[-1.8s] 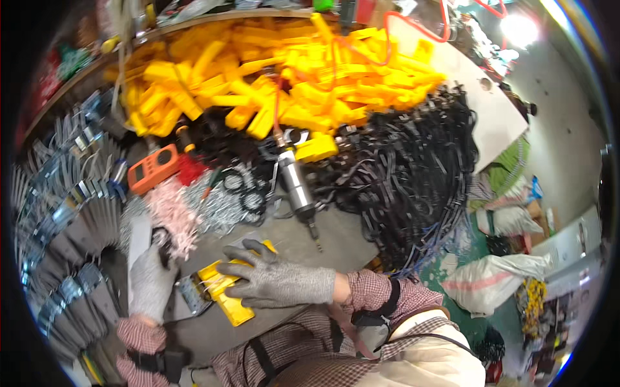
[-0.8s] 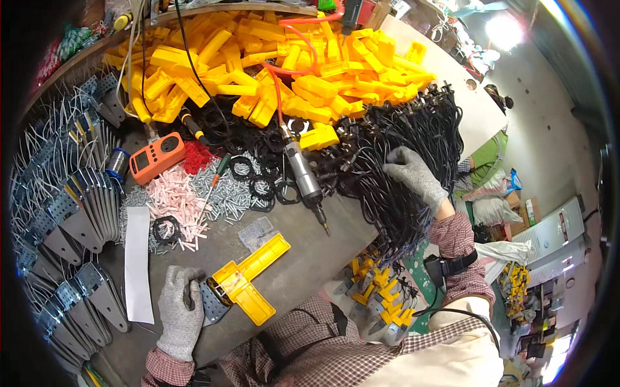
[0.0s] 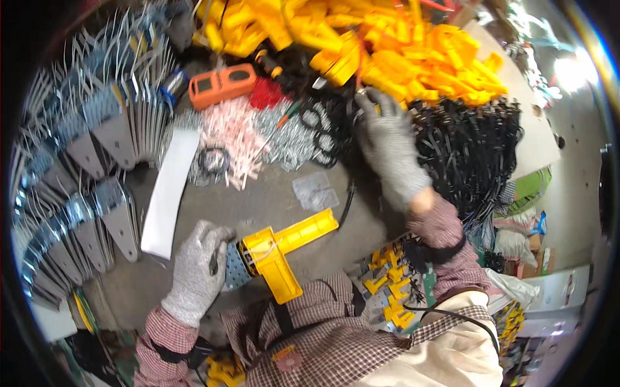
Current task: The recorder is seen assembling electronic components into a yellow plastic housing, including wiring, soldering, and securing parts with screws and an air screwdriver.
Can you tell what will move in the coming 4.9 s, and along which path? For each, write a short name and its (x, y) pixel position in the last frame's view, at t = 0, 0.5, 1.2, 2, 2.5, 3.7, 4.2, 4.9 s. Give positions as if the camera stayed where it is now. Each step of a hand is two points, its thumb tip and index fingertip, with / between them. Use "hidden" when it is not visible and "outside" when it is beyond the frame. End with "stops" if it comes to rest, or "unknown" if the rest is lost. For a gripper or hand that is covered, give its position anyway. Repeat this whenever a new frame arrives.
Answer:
black power cord: (351, 189) (351, 230) (331, 158) (329, 170) (323, 171) (333, 178) (336, 174) (334, 181)
pale pink insulating sleeve: hidden hidden hidden (242, 201) (258, 204) (260, 213) (265, 204) (260, 204)
left hand: (221, 243)/(228, 236) (222, 244)/(229, 232) (253, 194)/(252, 179) (237, 204)/(237, 193) (249, 212)/(252, 195) (231, 193)/(236, 186) (248, 201)/(252, 189) (246, 196)/(241, 207)
right hand: (364, 134)/(360, 113) (360, 235)/(359, 219) (270, 190)/(264, 179) (272, 203)/(269, 194) (275, 205)/(258, 187) (275, 205)/(272, 199) (278, 198)/(268, 188) (264, 216)/(249, 198)

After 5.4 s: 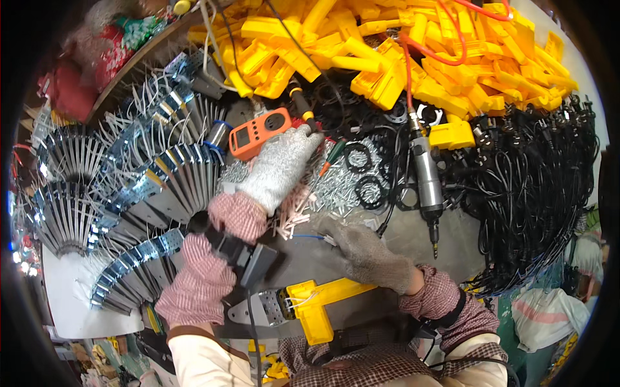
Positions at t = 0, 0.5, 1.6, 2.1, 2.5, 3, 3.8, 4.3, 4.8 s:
black power cord: (384, 226) (396, 208) (374, 241) (371, 241) (363, 243) (366, 238) (358, 247) (358, 252) (350, 256)
small red indicator light with leads: hidden (331, 209) hidden hidden (307, 273) (296, 278) (288, 281) hidden hidden
left hand: (308, 157)/(318, 143) (316, 233)/(329, 219) (315, 316)/(312, 305) (312, 288)/(309, 276) (308, 282)/(302, 274) (303, 281)/(298, 271) (300, 280)/(298, 273) (298, 288)/(296, 281) (304, 289)/(289, 265)
right hand: (321, 249)/(316, 228) (336, 211)/(326, 201) (331, 298)/(323, 288) (323, 266)/(320, 261) (321, 266)/(315, 256) (320, 262)/(317, 256) (314, 271)/(312, 265) (317, 279)/(312, 270) (311, 285)/(305, 276)

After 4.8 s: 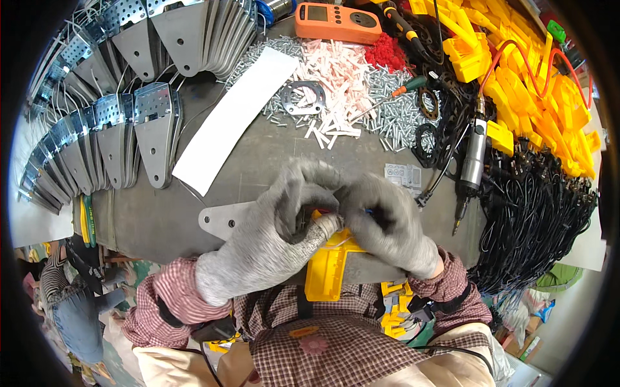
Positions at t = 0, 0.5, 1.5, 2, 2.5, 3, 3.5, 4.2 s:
yellow plastic housing with metal plate: (331, 242) (331, 242) (331, 242) (350, 227) (339, 225) stops
black power cord: (424, 196) (438, 196) (439, 197) (440, 196) (449, 179) (436, 188) (437, 187) (430, 190)
small red indicator light with leads: hidden hidden (323, 175) (334, 177) (348, 180) stops
left hand: (337, 222)/(333, 181) (340, 219)/(359, 204) (305, 199)/(306, 139) (318, 261)/(334, 251) (324, 229)/(336, 210) (340, 228)/(344, 188) (336, 223)/(339, 205) (322, 230)/(340, 212)
right hand: (344, 219)/(343, 205) (351, 220)/(349, 195) (357, 197)/(357, 190) (352, 197)/(350, 189) (392, 196)/(383, 185) (359, 224)/(362, 210) (359, 220)/(356, 200) (359, 222)/(346, 192)

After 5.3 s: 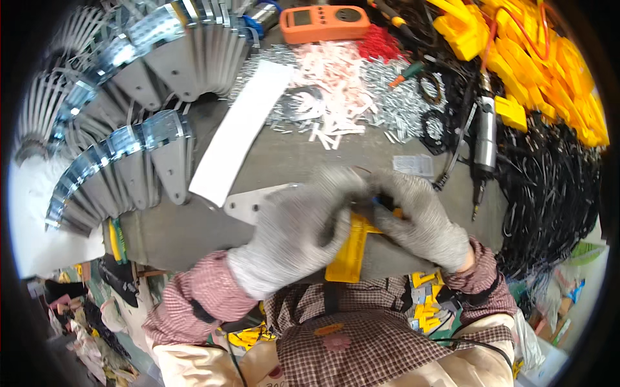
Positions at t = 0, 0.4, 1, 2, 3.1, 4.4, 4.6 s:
black power cord: (442, 180) (455, 177) (439, 195) stops
black and yellow soldering iron: (395, 18) (395, 18) (473, 13) (415, 93) (414, 91) (410, 113) (421, 109)
strand of solder wire: (206, 204) (222, 173) (261, 108) (279, 120) (273, 123) (286, 109) (265, 131)
left hand: (342, 213)/(358, 194) (210, 221)/(216, 202) (288, 166)/(312, 157) (316, 166)/(341, 147) (314, 160)/(335, 140) (332, 213)/(365, 185) (285, 204)/(310, 183)
right hand: (363, 215)/(353, 189) (375, 205)/(372, 184) (468, 7)/(468, 4) (431, 51)/(413, 60) (432, 53)/(414, 58) (420, 63)/(403, 76) (433, 63)/(414, 72)

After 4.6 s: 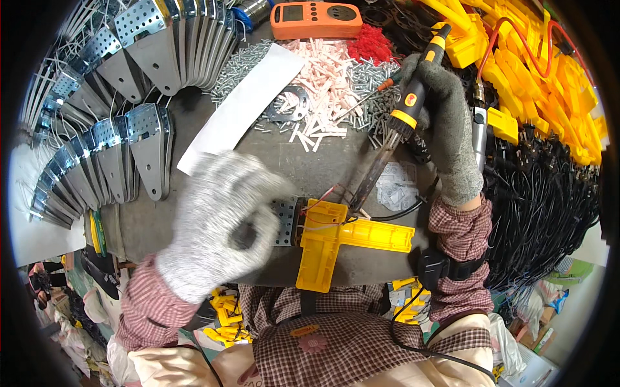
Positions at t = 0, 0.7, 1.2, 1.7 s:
black and yellow soldering iron: (405, 114) (390, 106) (467, 75) (374, 12)
strand of solder wire: (237, 133) (182, 202) stops
left hand: (256, 209)/(281, 188) (313, 219)/(321, 205) (324, 219)/(320, 198) (332, 214)/(323, 203)
right hand: (421, 66)/(400, 75) (406, 62)/(390, 73) (502, 70)/(481, 66) (385, 16)/(386, 2)

